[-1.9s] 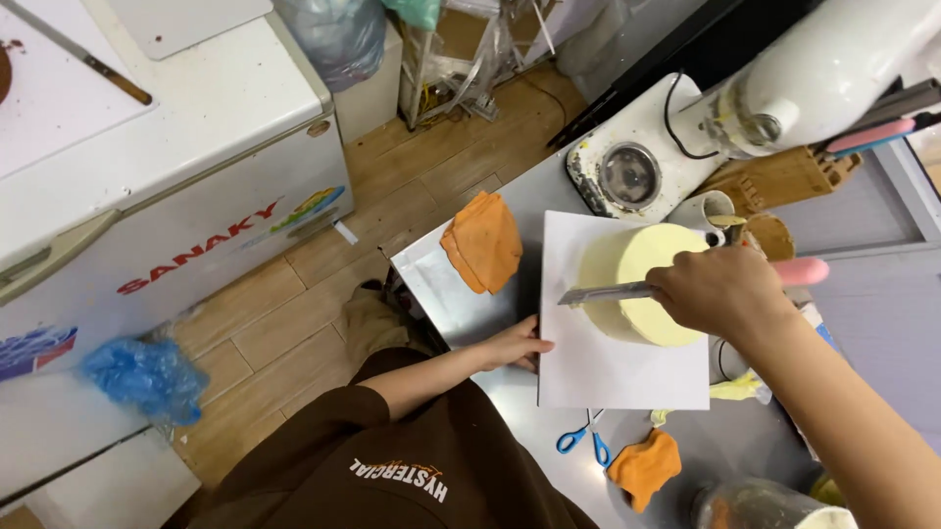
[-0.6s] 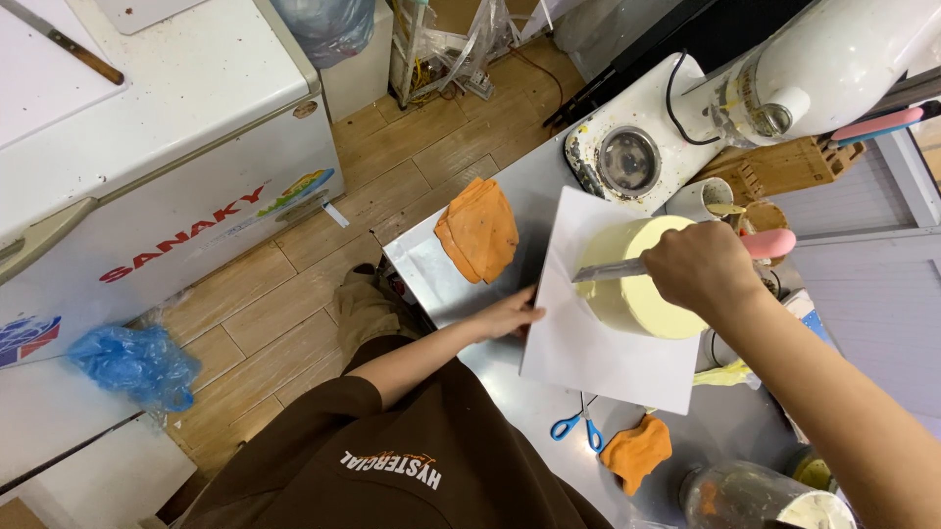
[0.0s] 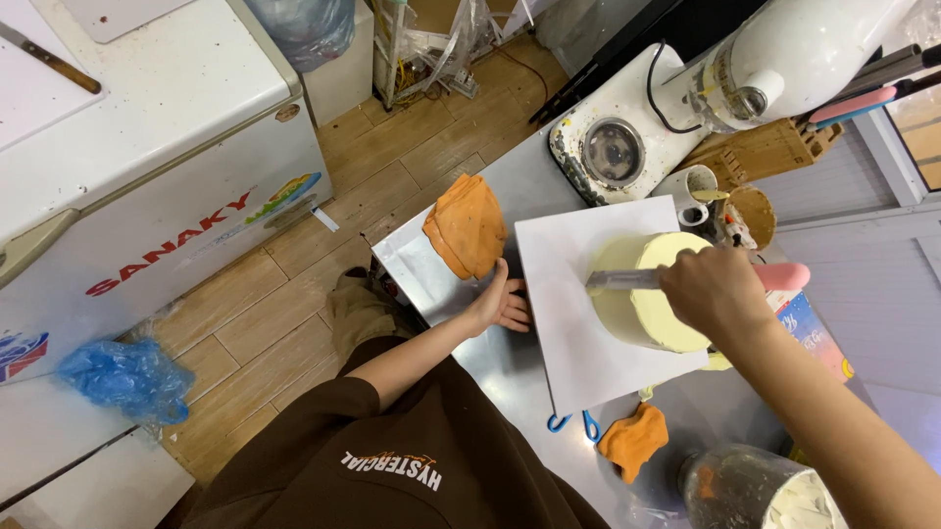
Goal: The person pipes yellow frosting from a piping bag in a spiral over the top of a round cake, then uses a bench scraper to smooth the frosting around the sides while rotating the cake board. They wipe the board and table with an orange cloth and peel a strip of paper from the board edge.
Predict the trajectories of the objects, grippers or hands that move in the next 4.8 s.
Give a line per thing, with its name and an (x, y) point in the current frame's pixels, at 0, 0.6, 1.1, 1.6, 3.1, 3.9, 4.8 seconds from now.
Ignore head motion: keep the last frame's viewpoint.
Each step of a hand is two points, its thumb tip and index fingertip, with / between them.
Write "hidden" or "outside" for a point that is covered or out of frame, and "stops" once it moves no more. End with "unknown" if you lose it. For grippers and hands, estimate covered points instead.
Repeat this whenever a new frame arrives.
round yellow cake on white square board: (638, 297) (637, 303) (632, 317) (616, 311) (613, 270) (590, 264) (593, 256)
pink-handled icing spatula: (698, 278) (693, 321) (683, 342) (664, 375) (682, 447) (673, 449) (673, 449)
left hand: (501, 258)/(533, 285) (488, 267)/(528, 286) (459, 242)/(519, 251) (457, 238)/(518, 247) (463, 260)/(492, 270) (462, 250)/(484, 263) (463, 248)/(476, 253)
right hand: (681, 281)/(685, 284) (679, 323)/(678, 324) (666, 347)/(663, 343) (649, 383)/(645, 373) (661, 440)/(689, 451) (642, 522)/outside (586, 449)/(608, 441)

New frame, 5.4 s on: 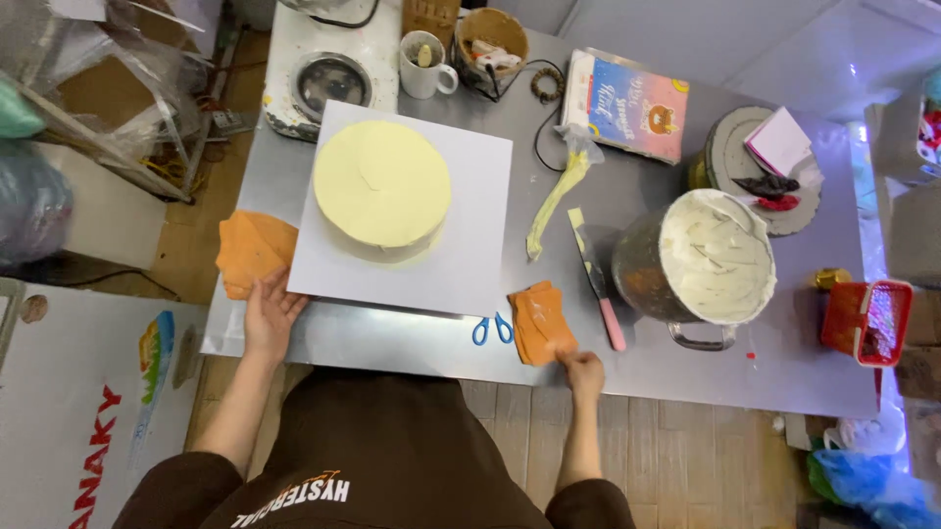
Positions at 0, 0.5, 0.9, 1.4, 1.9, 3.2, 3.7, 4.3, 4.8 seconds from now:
round yellow cake on white square board: (387, 193) (409, 201) (399, 199) (419, 215) (439, 204) (434, 189) (437, 185) (432, 181) (429, 183)
clear flexible plastic scraper: (550, 326) (524, 308) (468, 254) (473, 273) (483, 264) (530, 269) (423, 322) (534, 292) (532, 319)
left hand: (255, 276)/(284, 263) (275, 231)/(330, 237) (267, 256)/(330, 252) (259, 249)/(327, 233) (258, 249)/(329, 232) (240, 245)/(326, 228) (242, 247)/(328, 228) (262, 241)/(331, 231) (257, 243)/(328, 233)
right hand: (561, 349)/(573, 361) (531, 271)/(530, 265) (472, 231)/(476, 229) (486, 261)/(487, 258) (494, 260)/(497, 256) (544, 254)/(546, 249) (447, 307)/(442, 300) (550, 276)/(561, 266) (543, 350)/(547, 338)

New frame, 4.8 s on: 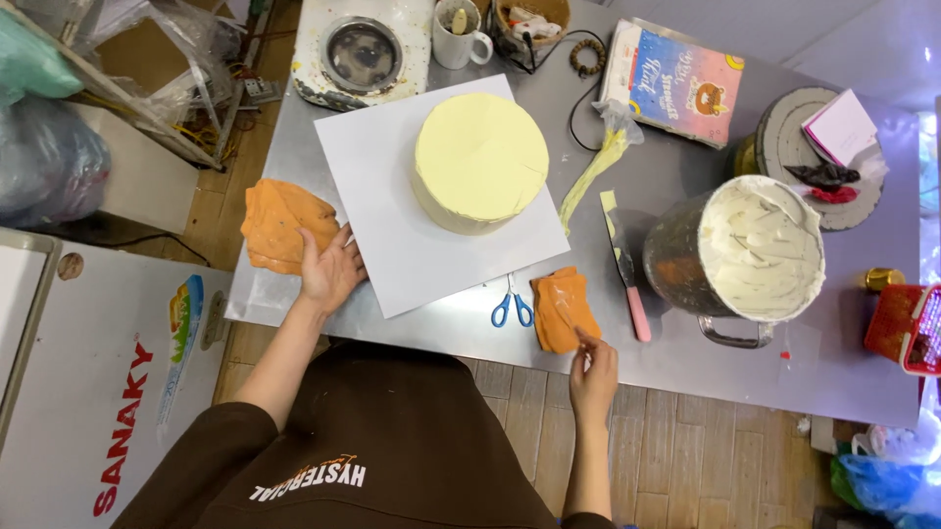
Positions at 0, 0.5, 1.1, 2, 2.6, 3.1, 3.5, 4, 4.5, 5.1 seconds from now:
round yellow cake on white square board: (470, 170) (477, 174) (475, 180) (444, 155) (433, 186) (461, 187) (468, 168) (437, 187) (462, 196) (445, 166)
clear flexible plastic scraper: (568, 316) (575, 328) (634, 270) (471, 228) (465, 262) (495, 266) (482, 238) (459, 266) (484, 285) (445, 247)
left hand: (297, 226)/(365, 217) (309, 222)/(375, 213) (303, 223)/(362, 214) (277, 243)/(348, 218) (316, 232)/(382, 222) (310, 230)/(374, 223) (295, 238)/(371, 228) (293, 228)/(364, 217) (312, 233)/(377, 223) (301, 252)/(373, 245)
right hand: (577, 349)/(582, 336) (568, 376)/(562, 348) (622, 301)/(634, 291) (468, 254)/(475, 228) (459, 299)/(466, 274) (478, 299)/(489, 276) (466, 266)/(479, 247) (452, 295)/(462, 275) (470, 314)/(481, 291) (434, 271)/(446, 248)

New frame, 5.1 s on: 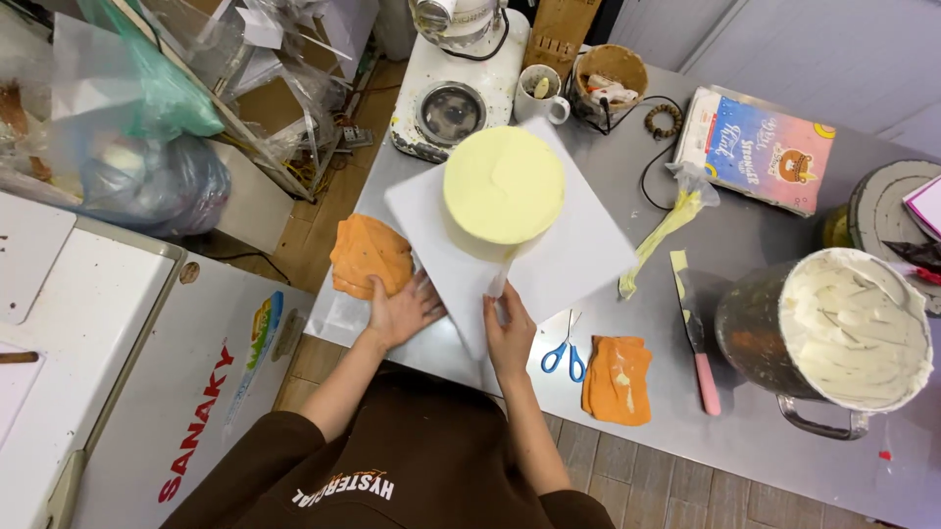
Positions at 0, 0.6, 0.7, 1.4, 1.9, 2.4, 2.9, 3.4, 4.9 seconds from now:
round yellow cake on white square board: (506, 201) (494, 243) (506, 246) (534, 214) (510, 189) (490, 198) (478, 195) (496, 196) (531, 225)
clear flexible plastic scraper: (500, 275) (511, 323) (524, 325) (694, 253) (653, 182) (517, 128) (453, 137) (471, 109) (510, 201)
left hand: (370, 271)/(433, 270) (434, 286)/(463, 277) (382, 264)/(437, 264) (402, 291)/(477, 296) (385, 247)/(432, 252) (399, 256)/(437, 280) (365, 220)/(416, 237) (347, 211)/(396, 212) (353, 237)/(411, 241)
right hand: (487, 297)/(500, 276) (499, 352)/(513, 330) (509, 360)/(522, 339) (698, 289)/(703, 271) (664, 219)/(665, 198) (532, 160)/(531, 138) (472, 159)/(454, 136) (489, 127)/(471, 103) (537, 216)/(507, 203)

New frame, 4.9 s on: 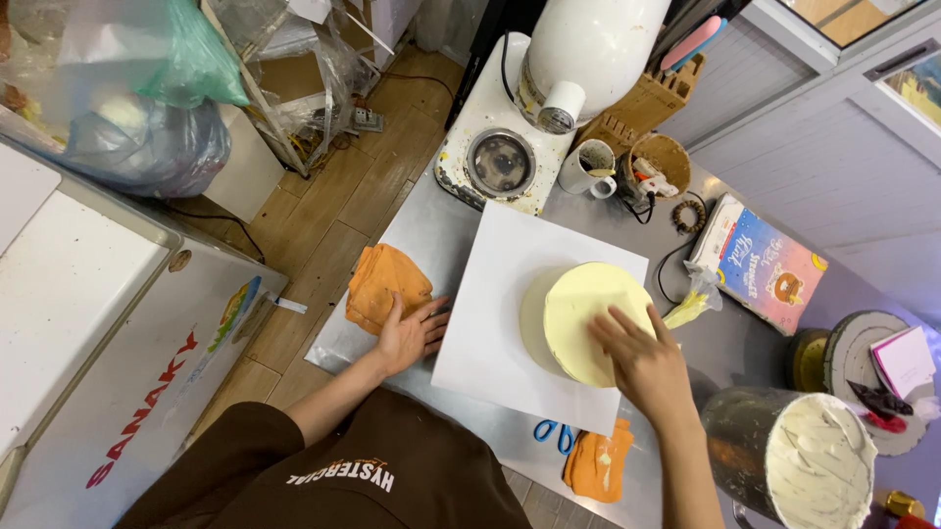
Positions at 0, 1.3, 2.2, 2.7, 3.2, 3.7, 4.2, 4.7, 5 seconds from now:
round yellow cake on white square board: (581, 320) (550, 337) (527, 307) (528, 291) (548, 288) (576, 304) (553, 329) (545, 294) (569, 288)
clear flexible plastic scraper: (593, 323) (548, 357) (526, 275) (583, 351) (561, 306) (625, 333) (603, 364) (604, 313) (633, 318)
left hand: (392, 289)/(446, 298) (392, 290)/(457, 311) (386, 301)/(447, 318) (383, 295)/(446, 309) (403, 290)/(473, 323) (410, 284)/(470, 315) (410, 252)/(472, 273) (381, 270)/(448, 277) (390, 277)/(454, 292)
right hand: (618, 347)/(591, 327) (584, 385)/(553, 363) (561, 293)/(533, 272) (630, 385)/(611, 357) (577, 322)/(585, 307) (640, 351)/(652, 341) (625, 382)/(637, 368) (620, 330)/(633, 318) (650, 335)/(665, 323)

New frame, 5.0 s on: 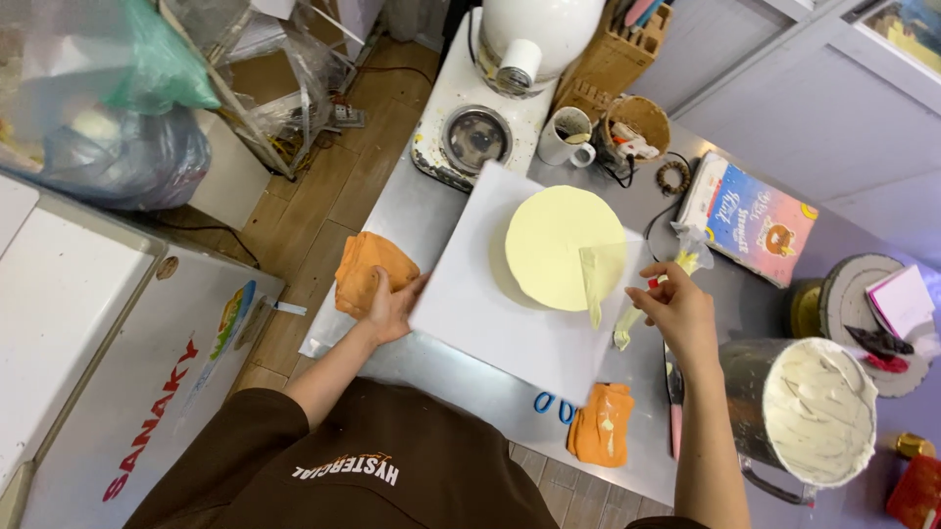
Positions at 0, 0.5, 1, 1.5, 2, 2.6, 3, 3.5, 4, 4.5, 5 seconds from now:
round yellow cake on white square board: (553, 259) (560, 294) (558, 296) (557, 293) (573, 279) (567, 289) (545, 297) (523, 270) (546, 262) (542, 299) (522, 275)
clear flexible plastic scraper: (612, 278) (595, 302) (644, 292) (587, 279) (583, 307) (585, 325) (582, 330) (574, 279) (609, 281) (594, 310) (588, 274)
left hand: (373, 262)/(439, 272) (391, 260)/(454, 288) (385, 258)/(447, 286) (379, 258)/(444, 284) (397, 267)/(463, 289) (387, 279)/(451, 297) (369, 239)/(444, 251) (385, 235)/(449, 244) (384, 256)/(442, 257) (403, 256)/(454, 278) (367, 257)/(442, 260)
right hand: (630, 293)/(644, 280) (633, 319)/(634, 303) (665, 301)/(671, 291) (608, 267)/(609, 259) (600, 323)/(608, 312) (607, 345)/(614, 331) (601, 343)/(608, 334) (596, 287)/(603, 277) (632, 290)/(641, 281) (621, 314)/(627, 299) (617, 279)/(622, 264)

